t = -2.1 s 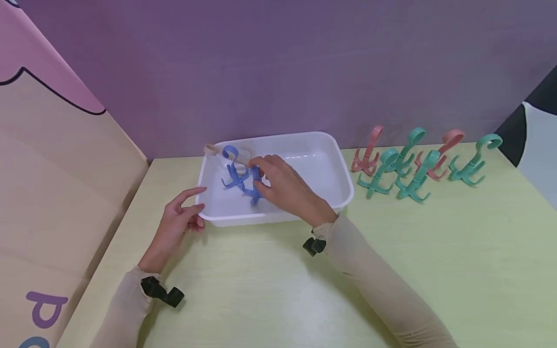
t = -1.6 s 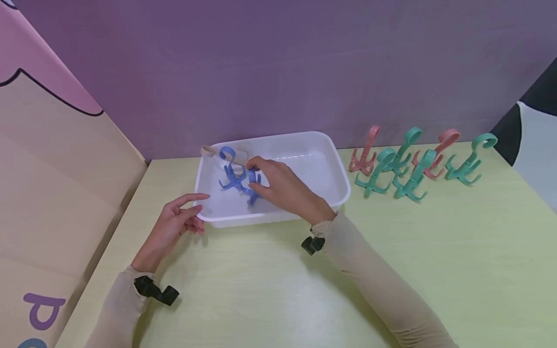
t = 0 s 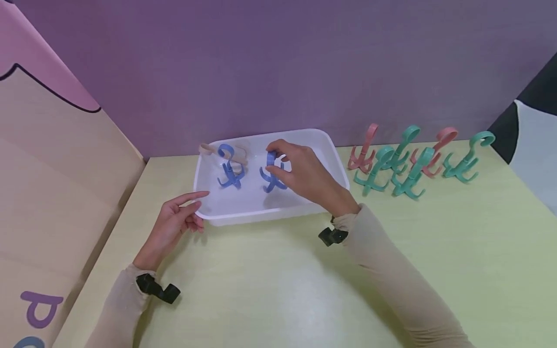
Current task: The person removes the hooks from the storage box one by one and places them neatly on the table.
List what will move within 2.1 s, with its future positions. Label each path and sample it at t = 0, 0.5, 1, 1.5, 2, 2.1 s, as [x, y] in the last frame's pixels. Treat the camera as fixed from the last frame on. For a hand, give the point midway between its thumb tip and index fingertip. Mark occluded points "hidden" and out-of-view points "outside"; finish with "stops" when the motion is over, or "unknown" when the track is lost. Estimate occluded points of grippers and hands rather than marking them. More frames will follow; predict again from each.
blue plastic hook: [273, 175] [282, 175] [291, 173] [312, 169] [334, 171] [338, 171]
right hand: [278, 163] [289, 165] [299, 163] [322, 157] [344, 159] [349, 159]

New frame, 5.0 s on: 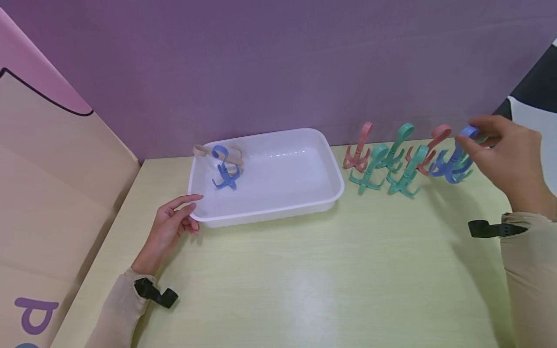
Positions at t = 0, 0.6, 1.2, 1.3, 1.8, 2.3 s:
blue plastic hook: [455, 159] [444, 170] [442, 174] [442, 174] [442, 174] hidden
right hand: [469, 132] [457, 148] [459, 146] [460, 144] [458, 131] [407, 143]

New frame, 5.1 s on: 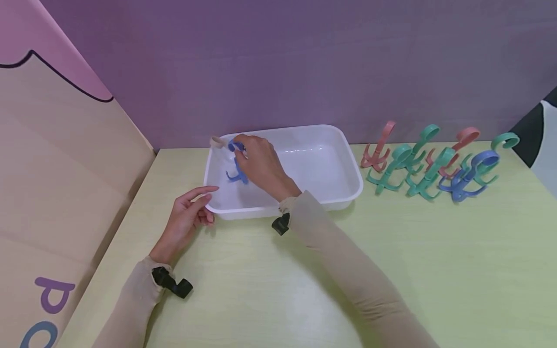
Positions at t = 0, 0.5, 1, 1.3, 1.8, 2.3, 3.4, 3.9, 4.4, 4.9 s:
blue plastic hook: [238, 163] [239, 167] [245, 177] [250, 181] [251, 184] [253, 188] [260, 166] [270, 159] [292, 164] [308, 163]
right hand: [247, 147] [248, 151] [254, 157] [259, 162] [254, 168] [252, 171] [268, 148] [279, 144] [301, 150] [320, 148]

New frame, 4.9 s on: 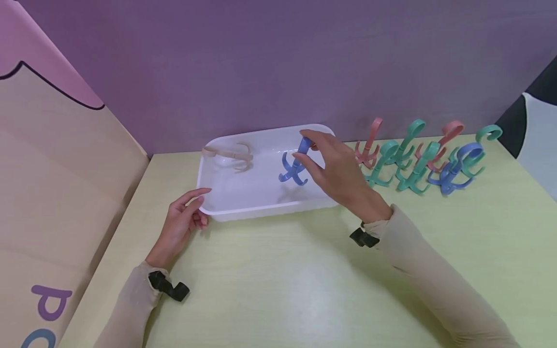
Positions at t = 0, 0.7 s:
blue plastic hook: [297, 162] [328, 157]
right hand: [308, 147] [343, 139]

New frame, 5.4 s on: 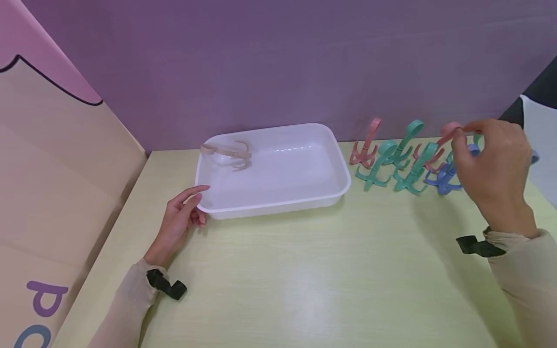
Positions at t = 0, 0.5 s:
right hand: [468, 131] [421, 146]

